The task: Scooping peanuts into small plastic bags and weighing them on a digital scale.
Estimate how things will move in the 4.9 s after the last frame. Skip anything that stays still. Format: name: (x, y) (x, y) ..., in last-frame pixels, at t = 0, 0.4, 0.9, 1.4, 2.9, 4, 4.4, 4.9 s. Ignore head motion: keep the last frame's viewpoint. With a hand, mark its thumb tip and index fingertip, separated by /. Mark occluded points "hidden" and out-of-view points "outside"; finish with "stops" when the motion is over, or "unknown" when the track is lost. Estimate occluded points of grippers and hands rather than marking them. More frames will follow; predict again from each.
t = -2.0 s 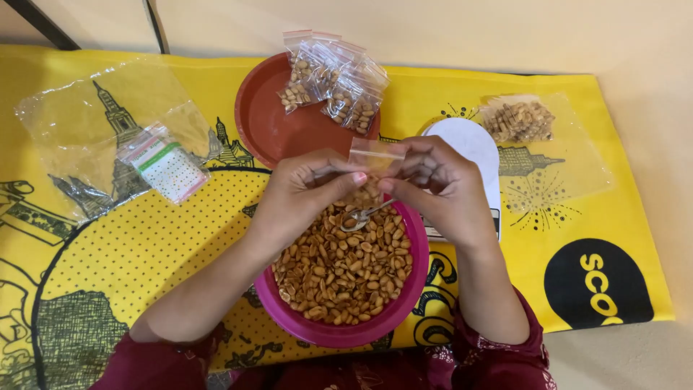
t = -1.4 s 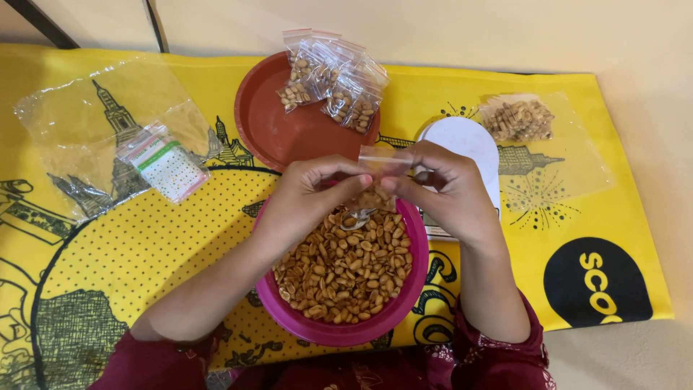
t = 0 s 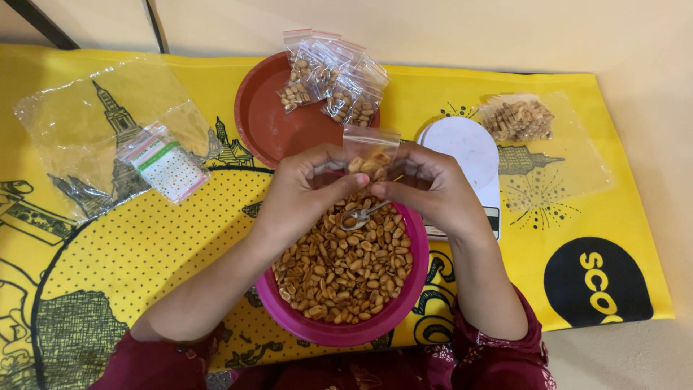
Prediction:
small clear zip bag of peanuts: (369, 160) (365, 156) (368, 159) (372, 163) (370, 173) (371, 178) (366, 177) (376, 181)
left hand: (368, 180)/(367, 158) (366, 179)/(356, 149) (368, 190)/(364, 144) (378, 193)/(378, 163) (370, 179)/(368, 166) (374, 185)/(374, 166) (362, 184)/(358, 146) (363, 183)/(364, 160)
right hand: (371, 190)/(372, 167) (369, 197)/(369, 159) (368, 199)/(374, 161) (374, 194)/(377, 162) (381, 167)/(374, 160) (365, 176)/(363, 152) (370, 189)/(369, 145) (373, 183)/(371, 142)

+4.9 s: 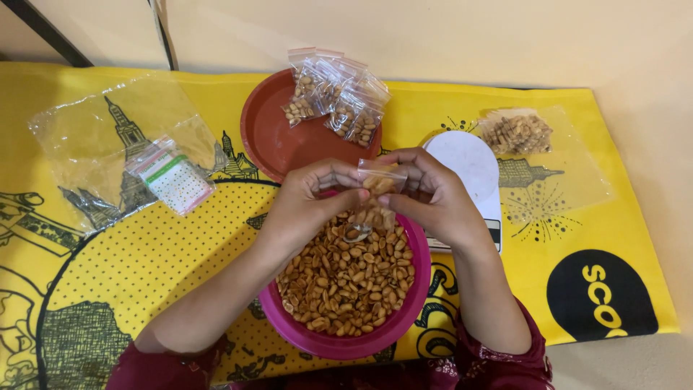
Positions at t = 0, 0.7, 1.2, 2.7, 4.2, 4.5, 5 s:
small clear zip bag of peanuts: (378, 195) (374, 201) (374, 205) (363, 188) (373, 209) (422, 184) (470, 176)
left hand: (365, 196)/(366, 174) (368, 198)/(366, 176) (366, 193)/(365, 185) (362, 183)/(361, 166) (370, 194)/(379, 186) (359, 193)/(359, 162) (317, 170)/(328, 140)
right hand: (375, 197)/(372, 157) (373, 208)/(372, 160) (389, 191)/(385, 182) (369, 204)/(373, 155) (384, 202)/(385, 158) (434, 187)/(429, 164) (478, 192)/(479, 184)

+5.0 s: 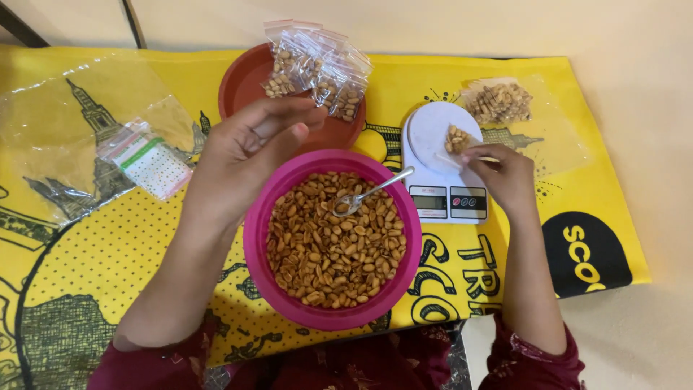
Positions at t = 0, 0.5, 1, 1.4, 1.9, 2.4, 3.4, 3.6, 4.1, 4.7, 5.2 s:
small clear zip bag of peanuts: (455, 145) (456, 148) (456, 148) (456, 148) (456, 148) (456, 148) (456, 148) (456, 148) (456, 146) (461, 157) (386, 225)
left hand: (303, 133)/(314, 102) (259, 126)/(271, 151) (191, 139)/(206, 147) (191, 137)/(208, 149) (198, 137)/(211, 149) (195, 135)/(211, 150) (190, 136)/(208, 148) (184, 136)/(205, 144) (202, 156)/(227, 163) (239, 171)/(255, 178) (363, 257)/(355, 202)
right hand: (463, 160)/(464, 152) (528, 162)/(511, 181) (522, 164)/(515, 164) (520, 163)/(511, 165) (516, 166)/(520, 161) (515, 165)/(518, 161) (476, 167)/(480, 165) (456, 174)/(466, 166) (465, 169)/(466, 166) (483, 165)/(480, 159) (418, 207)/(417, 188)

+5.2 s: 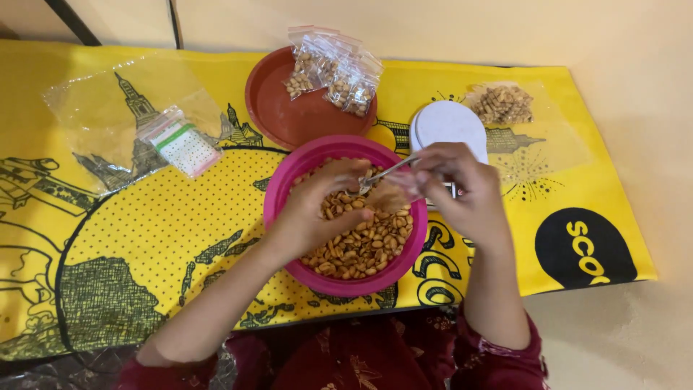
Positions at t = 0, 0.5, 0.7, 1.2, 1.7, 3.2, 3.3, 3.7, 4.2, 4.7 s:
small clear zip bag of peanuts: (394, 191) (336, 179) (339, 181) (330, 183) (334, 196) (343, 202) (345, 205) (343, 207) (344, 214) (350, 220)
left hand: (373, 212)/(367, 164) (344, 202)/(342, 178) (345, 199)/(343, 176) (347, 193)/(346, 179) (349, 199)/(350, 185) (350, 214)/(355, 194) (351, 214)/(357, 196) (341, 205)/(353, 194) (341, 216)/(349, 205) (352, 219)/(360, 213)
right hand: (423, 173)/(422, 153) (355, 194)/(351, 176) (349, 200)/(347, 190) (349, 207)/(348, 192) (354, 206)/(351, 197) (353, 212)/(355, 199) (356, 210)/(357, 200) (355, 218)/(354, 211) (353, 215)/(350, 213) (356, 220)/(360, 223)

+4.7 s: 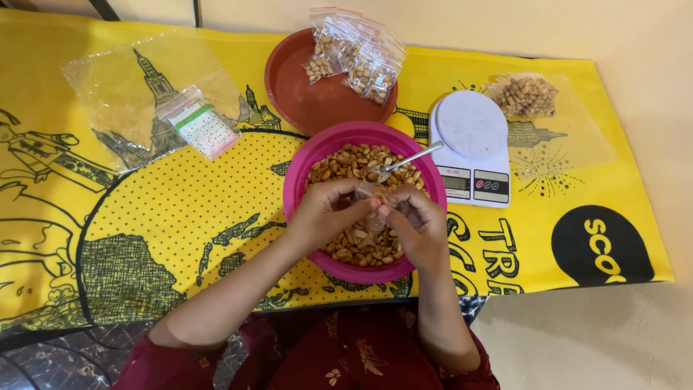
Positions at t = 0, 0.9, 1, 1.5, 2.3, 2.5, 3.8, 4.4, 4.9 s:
small clear zip bag of peanuts: (371, 206) (371, 211) (370, 211) (369, 210) (376, 213) (378, 211) (389, 201) (384, 194) (386, 205)
left hand: (377, 205)/(385, 199) (381, 206)/(384, 205) (381, 206)/(382, 205) (380, 216)/(384, 212) (379, 218)/(384, 206) (381, 207)/(385, 195) (383, 205)/(390, 189) (374, 198)/(377, 192) (378, 198)/(383, 181)
right hand: (379, 206)/(384, 209) (382, 210)/(388, 216) (381, 207)/(386, 214) (379, 215)/(382, 208) (414, 193)/(410, 180) (402, 203)/(406, 180) (375, 213)/(398, 180) (388, 205)/(403, 182) (386, 205)/(401, 174)

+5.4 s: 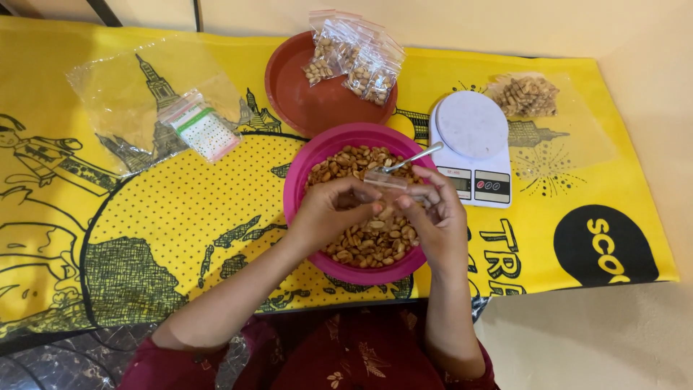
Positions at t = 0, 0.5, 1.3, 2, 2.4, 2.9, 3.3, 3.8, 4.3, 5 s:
small clear zip bag of peanuts: (384, 195) (381, 191) (387, 183) (390, 187) (387, 189) (389, 195) (390, 194) (394, 199) (391, 208) (380, 203)
left hand: (380, 212)/(379, 195) (377, 204)/(378, 190) (379, 215)/(378, 175) (382, 220)/(382, 177) (381, 213)/(376, 175) (381, 217)/(381, 180) (382, 218)/(380, 186) (385, 215)/(385, 201) (377, 208)/(379, 203) (368, 195)/(370, 191)
right hand: (401, 199)/(417, 170) (388, 207)/(411, 167) (381, 212)/(402, 168) (381, 209)/(397, 170) (390, 204)/(402, 170) (396, 202)/(412, 175) (397, 202)/(418, 172) (388, 210)/(409, 173) (392, 210)/(415, 176) (385, 207)/(408, 174)

